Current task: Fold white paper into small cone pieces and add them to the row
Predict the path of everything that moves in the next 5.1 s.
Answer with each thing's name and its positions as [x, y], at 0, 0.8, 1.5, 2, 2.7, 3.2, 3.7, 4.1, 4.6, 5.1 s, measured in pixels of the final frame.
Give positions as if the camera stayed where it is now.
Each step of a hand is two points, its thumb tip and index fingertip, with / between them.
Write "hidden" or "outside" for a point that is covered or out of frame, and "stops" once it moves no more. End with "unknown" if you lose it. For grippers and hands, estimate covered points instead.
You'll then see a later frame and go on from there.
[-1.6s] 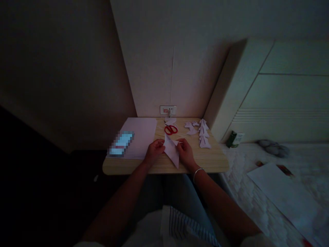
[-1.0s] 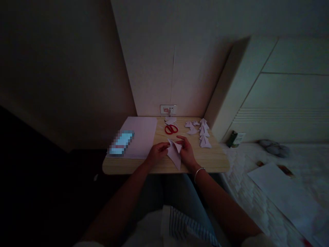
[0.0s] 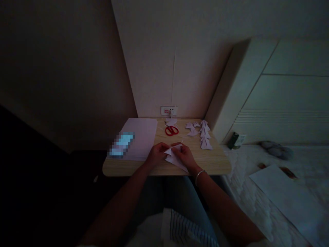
folded white paper: [174, 156] [170, 147] [170, 148] [170, 150] [169, 148] [168, 148] [169, 145] [169, 150] [168, 151] [166, 146]
left hand: [170, 152]/[168, 148] [165, 146]/[167, 143] [165, 145]/[165, 142] [166, 146]/[166, 143] [169, 148]/[166, 140] [166, 146]/[165, 143] [170, 149]/[169, 143] [171, 150]/[170, 144] [169, 148]/[168, 149] [166, 145]/[166, 141]
right hand: [173, 149]/[172, 147] [170, 153]/[168, 150] [174, 148]/[176, 138] [175, 148]/[170, 144] [172, 146]/[169, 143] [170, 148]/[168, 144] [173, 144]/[171, 142] [172, 146]/[168, 142] [169, 146]/[166, 139] [168, 146]/[166, 146]

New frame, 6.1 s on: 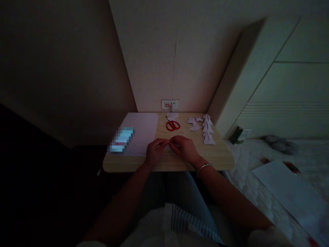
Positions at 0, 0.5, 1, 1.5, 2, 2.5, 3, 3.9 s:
folded white paper: [169, 143] [170, 146] [172, 147] [172, 149] [172, 152] [175, 146] [170, 147] [172, 146]
left hand: [167, 142]/[168, 141] [167, 143]/[168, 141] [168, 144]/[170, 143] [169, 145]/[170, 145] [170, 148]/[172, 148] [169, 144]/[170, 144] [168, 135]/[168, 136] [168, 137]/[168, 137]

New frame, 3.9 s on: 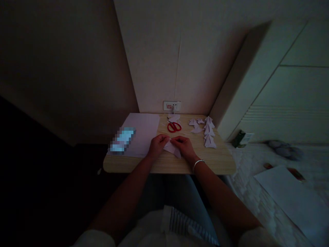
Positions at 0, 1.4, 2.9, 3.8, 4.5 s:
folded white paper: [172, 148] [173, 146] [174, 146] [172, 145] [172, 141]

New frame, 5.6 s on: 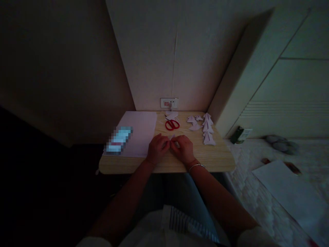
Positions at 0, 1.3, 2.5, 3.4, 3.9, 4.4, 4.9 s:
left hand: [169, 142]/[170, 141] [167, 138]/[167, 138] [166, 135]/[166, 133] [169, 138]/[167, 137] [170, 139]/[167, 132] [171, 140]/[170, 131] [167, 137]/[167, 132]
right hand: [172, 142]/[171, 143] [171, 142]/[170, 143] [171, 137]/[171, 138] [171, 138]/[171, 137] [175, 135]/[176, 133] [176, 134]/[176, 132] [173, 136]/[173, 132]

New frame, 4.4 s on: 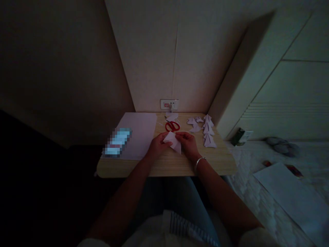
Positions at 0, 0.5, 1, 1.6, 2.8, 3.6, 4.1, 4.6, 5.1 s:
folded white paper: [173, 142] [171, 143] [172, 149] [169, 150] [167, 152] [173, 149] stops
left hand: [171, 142]/[170, 133] [167, 139]/[168, 134] [170, 141]/[170, 140] [169, 139]/[168, 138] [167, 138]/[166, 136] [170, 141]/[170, 138] [169, 139]/[168, 139] stops
right hand: [176, 136]/[176, 134] [174, 138]/[173, 134] [173, 138]/[173, 141] [170, 141]/[170, 144] [170, 143]/[168, 142] [172, 140]/[173, 141] stops

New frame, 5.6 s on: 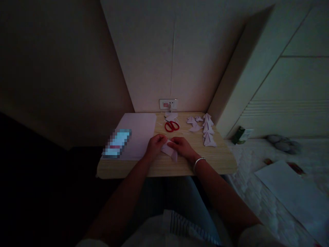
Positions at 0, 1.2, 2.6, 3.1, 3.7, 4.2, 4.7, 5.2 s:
folded white paper: [170, 150] [173, 143] [172, 146] stops
right hand: [168, 144]/[170, 147] [173, 138]/[174, 138] [170, 142]/[172, 143] [170, 140]/[172, 142] [169, 142]/[171, 144] stops

